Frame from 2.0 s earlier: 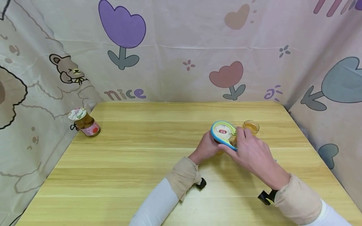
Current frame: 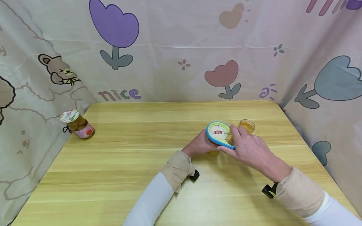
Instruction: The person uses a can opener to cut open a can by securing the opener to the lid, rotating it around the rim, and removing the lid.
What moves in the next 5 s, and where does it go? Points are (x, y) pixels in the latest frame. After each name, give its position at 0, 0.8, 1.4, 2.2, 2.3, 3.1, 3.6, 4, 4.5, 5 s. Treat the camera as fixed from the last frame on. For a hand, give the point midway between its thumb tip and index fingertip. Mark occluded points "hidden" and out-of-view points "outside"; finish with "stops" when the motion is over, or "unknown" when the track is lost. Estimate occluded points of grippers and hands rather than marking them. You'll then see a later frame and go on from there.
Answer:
blue and green jar opener: (234, 146) (236, 147) (236, 146) (238, 144) (239, 143) (249, 149) (258, 161) (259, 169) (251, 174) (249, 181)
glass jar of yellow fruit chunks: (213, 148) (213, 149) (213, 149) (213, 149) (214, 148) (214, 144) (215, 144) stops
white jar lid with red logo: (218, 132) (218, 134) (218, 135) (219, 133) (219, 133) (230, 136) (238, 146) (239, 156) (232, 165) (227, 169)
right hand: (222, 138) (223, 143) (223, 143) (225, 142) (226, 141) (234, 142) (243, 153) (243, 162) (240, 175) (238, 179)

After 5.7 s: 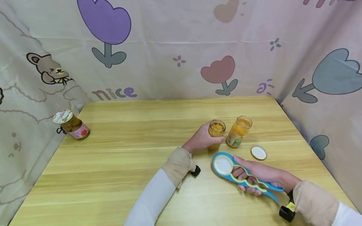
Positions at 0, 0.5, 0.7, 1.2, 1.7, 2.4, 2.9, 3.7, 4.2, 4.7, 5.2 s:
blue and green jar opener: (244, 176) (242, 175) (241, 175) (240, 177) (240, 177) (240, 178) (239, 179) (239, 179) (239, 182) stops
left hand: (222, 134) (222, 133) (222, 133) (222, 133) (221, 133) (222, 133) (222, 133) (222, 133) (222, 133) (221, 130) (197, 122)
right hand: (233, 170) (229, 170) (229, 173) (231, 180) (232, 180) (233, 182) (234, 182) (236, 183) (230, 182) (229, 174) (225, 178)

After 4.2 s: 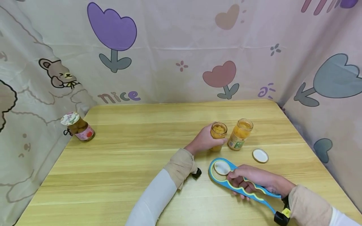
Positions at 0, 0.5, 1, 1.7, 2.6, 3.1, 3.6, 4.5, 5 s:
left hand: (224, 136) (223, 132) (199, 124) (138, 106) (80, 109) (72, 112) (62, 110) (75, 119) (76, 120)
right hand: (231, 183) (230, 175) (226, 179) (227, 180) (226, 180) (226, 182) (229, 184) stops

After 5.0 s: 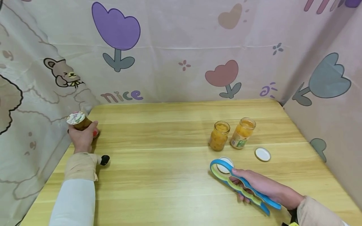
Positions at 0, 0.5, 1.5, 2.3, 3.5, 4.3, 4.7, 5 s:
blue and green jar opener: (242, 184) (243, 182) (244, 184) (244, 185) (244, 185) (243, 186) (242, 184) (241, 176)
brown fruit jar with pink label: (85, 127) (90, 128) (109, 129) (126, 129) (160, 137) (179, 140) (187, 141) (191, 140)
white jar lid with colorful print: (76, 117) (81, 118) (102, 119) (121, 119) (156, 126) (177, 130) (186, 131) (190, 130)
left hand: (79, 119) (86, 121) (108, 124) (125, 124) (160, 133) (180, 138) (189, 139) (193, 138)
right hand: (232, 182) (232, 181) (233, 181) (233, 181) (234, 182) (233, 183) (234, 182) (234, 174)

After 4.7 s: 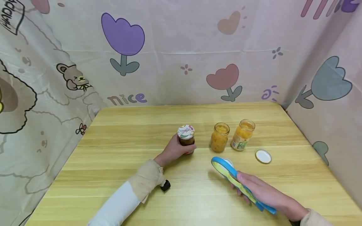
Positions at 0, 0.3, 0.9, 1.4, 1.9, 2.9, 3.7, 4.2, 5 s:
blue and green jar opener: (240, 183) (239, 176) (230, 147) (217, 141) (212, 144) (212, 146) (212, 147) (215, 149) (219, 147)
brown fruit jar with pink label: (187, 141) (192, 141) (197, 139) (197, 139) (197, 141) (197, 143) (194, 147) (194, 150) (195, 153)
white jar lid with colorful print: (186, 131) (190, 130) (196, 129) (198, 129) (198, 129) (198, 131) (195, 133) (194, 136) (195, 139)
left hand: (189, 140) (194, 139) (201, 137) (204, 138) (202, 139) (202, 140) (201, 146) (200, 147) (200, 150)
right hand: (233, 182) (232, 173) (222, 145) (209, 136) (205, 136) (204, 138) (202, 141) (202, 143) (204, 145)

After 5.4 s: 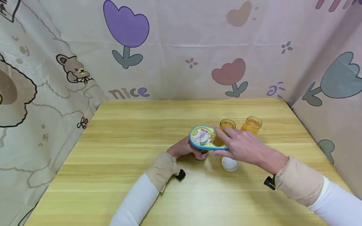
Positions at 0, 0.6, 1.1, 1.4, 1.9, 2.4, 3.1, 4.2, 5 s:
blue and green jar opener: (226, 144) (226, 142) (226, 140) (228, 141) (232, 147) (234, 158) (227, 167) (222, 173) (222, 174)
brown fruit jar with pink label: (200, 151) (200, 150) (200, 149) (200, 147) (200, 134) stops
white jar lid with colorful print: (201, 136) (201, 136) (200, 134) (203, 135) (206, 140) (207, 150) (208, 154) (204, 158) (206, 158)
left hand: (205, 148) (205, 146) (205, 143) (205, 141) (204, 136) stops
right hand: (211, 142) (212, 141) (211, 140) (213, 140) (217, 146) (219, 157) (221, 169) (212, 175) (214, 178)

